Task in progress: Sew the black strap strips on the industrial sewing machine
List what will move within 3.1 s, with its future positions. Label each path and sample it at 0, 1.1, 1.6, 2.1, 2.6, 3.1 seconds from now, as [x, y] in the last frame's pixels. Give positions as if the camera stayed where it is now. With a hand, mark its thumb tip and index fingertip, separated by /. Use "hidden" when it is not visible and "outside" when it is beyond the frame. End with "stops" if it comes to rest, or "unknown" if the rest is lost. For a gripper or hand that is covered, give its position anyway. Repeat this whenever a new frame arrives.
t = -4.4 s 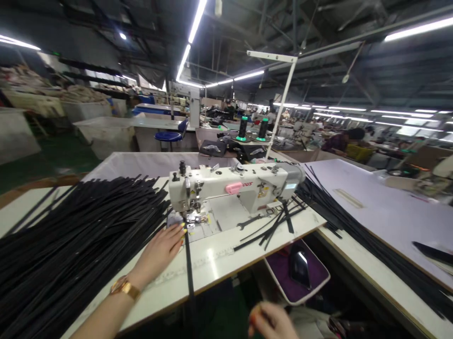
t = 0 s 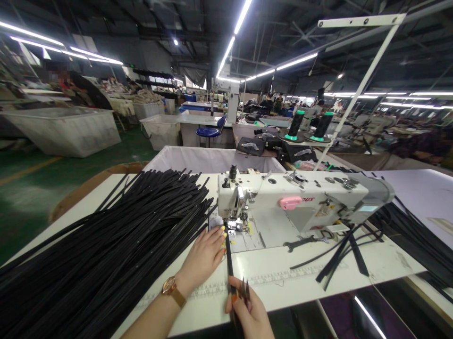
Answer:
thread snips: [245, 292] [249, 297] [257, 296] [267, 294] [221, 235] [220, 234]
left hand: [223, 248]/[228, 236] [223, 250]/[229, 237] [230, 203]/[232, 202] [208, 220]/[204, 225] [202, 224]/[198, 233] [202, 224]/[197, 233]

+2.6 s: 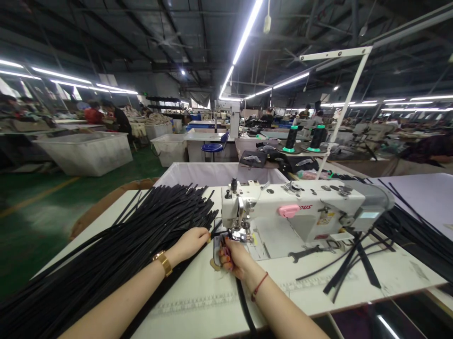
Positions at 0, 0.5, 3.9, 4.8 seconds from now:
black strap strip: [214, 234] [215, 234] outside outside
left hand: [208, 234]/[204, 243] [208, 234]/[203, 243] outside outside/[1, 312]

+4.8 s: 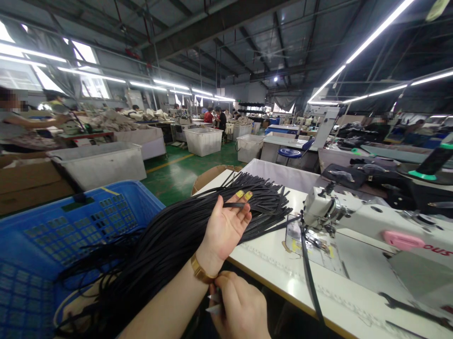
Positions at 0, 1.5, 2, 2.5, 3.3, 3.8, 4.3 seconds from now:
black strap strip: [236, 205] [255, 242] [255, 244] [257, 244] [254, 244] [252, 244] [234, 231]
thread snips: [214, 301] [289, 255] [284, 255] [287, 256] [282, 257] [280, 263] [279, 238]
left hand: [224, 196]/[239, 194] [241, 223]/[253, 232] [243, 230]/[245, 253] [238, 231]/[243, 250] [243, 241]/[247, 237] [243, 245]/[246, 247] [183, 221]/[183, 225]
right hand: [220, 291]/[214, 286] [271, 245]/[271, 262] [266, 247]/[266, 263] [268, 247]/[267, 257] [263, 249]/[260, 251] [262, 251]/[258, 247] [264, 233]/[263, 235]

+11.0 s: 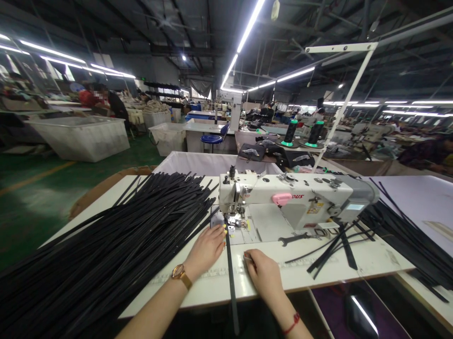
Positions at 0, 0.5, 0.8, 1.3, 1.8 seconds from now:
long black strap strip: [231, 271] [231, 267] [230, 263] stops
left hand: [224, 242]/[229, 233] [223, 242]/[229, 233] [222, 241]/[229, 235] [225, 202]/[229, 194] [226, 188]/[226, 191]

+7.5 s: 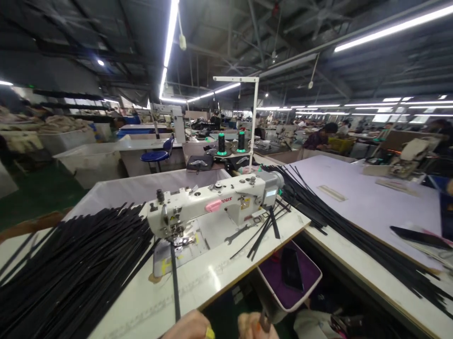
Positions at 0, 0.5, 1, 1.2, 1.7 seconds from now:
thread snips: hidden hidden [254, 265] [246, 274] [304, 311]

